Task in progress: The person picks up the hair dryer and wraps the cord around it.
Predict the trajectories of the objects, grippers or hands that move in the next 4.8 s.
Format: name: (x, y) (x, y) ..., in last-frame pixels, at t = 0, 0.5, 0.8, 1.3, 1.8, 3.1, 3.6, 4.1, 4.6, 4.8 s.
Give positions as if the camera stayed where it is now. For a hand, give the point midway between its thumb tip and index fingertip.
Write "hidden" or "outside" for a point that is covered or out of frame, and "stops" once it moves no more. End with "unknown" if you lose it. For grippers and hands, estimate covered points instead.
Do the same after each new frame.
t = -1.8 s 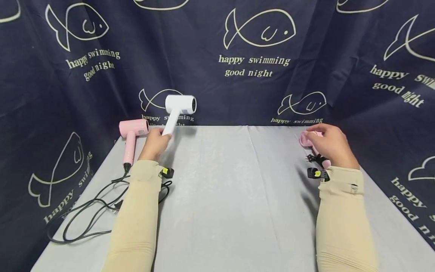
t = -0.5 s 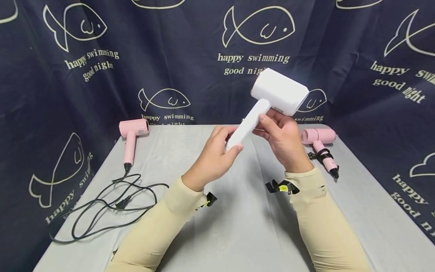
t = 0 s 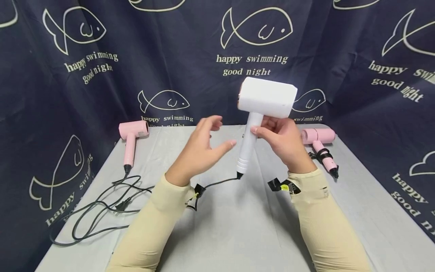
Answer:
white hair dryer with black cord: (257, 116) (239, 139) (231, 144) (208, 119) (195, 105) (204, 132) (200, 134) (194, 130) (185, 117) (182, 112)
left hand: (232, 130) (226, 127) (228, 134) (198, 112) (180, 99) (192, 117) (188, 119) (181, 117) (170, 106) (168, 103)
right hand: (258, 126) (247, 149) (240, 150) (262, 120) (242, 136) (260, 133) (267, 125) (256, 132) (243, 142) (244, 143)

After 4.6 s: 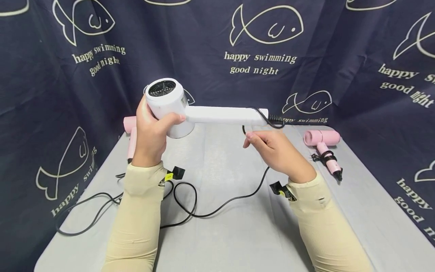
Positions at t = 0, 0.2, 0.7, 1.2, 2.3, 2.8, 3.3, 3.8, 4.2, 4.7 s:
white hair dryer with black cord: (194, 114) (191, 109) (187, 104) (193, 113) (198, 127) (194, 119) (196, 110) (191, 108) (192, 109) (197, 125)
left hand: (180, 102) (178, 99) (173, 97) (178, 100) (186, 111) (181, 105) (184, 98) (177, 96) (179, 96) (187, 107)
right hand: (251, 141) (251, 142) (250, 144) (263, 135) (269, 128) (256, 139) (247, 141) (243, 155) (246, 151) (262, 140)

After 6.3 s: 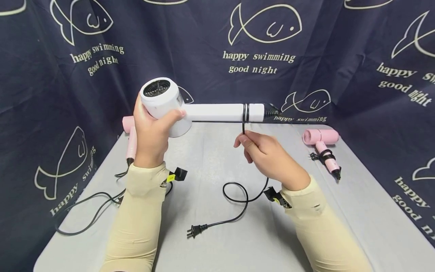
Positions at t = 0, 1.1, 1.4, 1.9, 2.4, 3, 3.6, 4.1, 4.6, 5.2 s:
white hair dryer with black cord: (191, 113) (195, 117) (198, 120) (203, 127) (201, 126) (192, 112) (178, 101) (182, 107) (198, 123) (209, 133)
left hand: (177, 98) (183, 100) (187, 104) (192, 108) (190, 107) (177, 96) (162, 91) (167, 95) (186, 104) (199, 114)
right hand: (243, 143) (251, 145) (258, 135) (264, 124) (255, 128) (240, 136) (231, 156) (244, 146) (263, 134) (276, 125)

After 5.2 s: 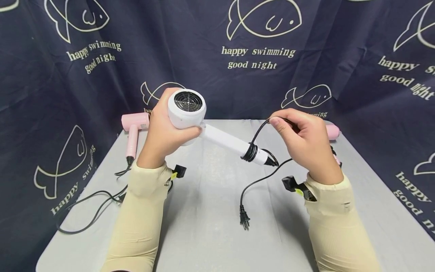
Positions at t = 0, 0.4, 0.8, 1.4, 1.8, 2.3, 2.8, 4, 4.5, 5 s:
white hair dryer with black cord: (207, 131) (200, 130) (192, 118) (186, 105) (191, 112) (204, 125) (211, 131) (201, 119) (187, 104) (182, 103)
left hand: (197, 111) (189, 110) (179, 101) (172, 93) (177, 96) (194, 106) (201, 111) (188, 101) (171, 92) (168, 91)
right hand: (275, 121) (267, 127) (249, 142) (238, 155) (246, 153) (264, 134) (275, 127) (256, 137) (239, 145) (242, 159)

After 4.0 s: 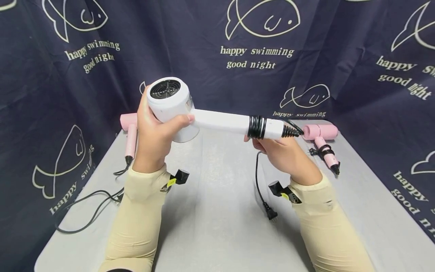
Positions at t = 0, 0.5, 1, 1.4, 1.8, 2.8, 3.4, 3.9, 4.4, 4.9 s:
white hair dryer with black cord: (199, 119) (185, 103) (180, 103) (200, 121) (206, 130) (196, 120) (188, 108) (201, 119) (204, 132) (210, 136)
left hand: (186, 101) (169, 91) (166, 90) (188, 102) (195, 110) (183, 102) (173, 93) (190, 102) (196, 112) (200, 115)
right hand: (254, 136) (237, 144) (240, 159) (259, 143) (264, 130) (242, 139) (228, 154) (245, 142) (252, 139) (255, 139)

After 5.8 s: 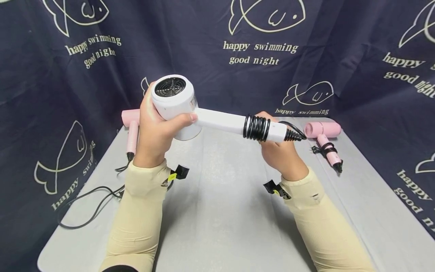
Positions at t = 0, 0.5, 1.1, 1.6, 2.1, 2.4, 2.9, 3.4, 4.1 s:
white hair dryer with black cord: (204, 118) (205, 118) (208, 110) (201, 108) (215, 127) (217, 132) (213, 131) (212, 139) (215, 128)
left hand: (190, 100) (192, 100) (193, 94) (186, 92) (206, 109) (208, 113) (203, 108) (204, 113) (206, 104)
right hand: (257, 127) (263, 122) (246, 136) (244, 150) (255, 141) (263, 137) (255, 138) (251, 150) (238, 146)

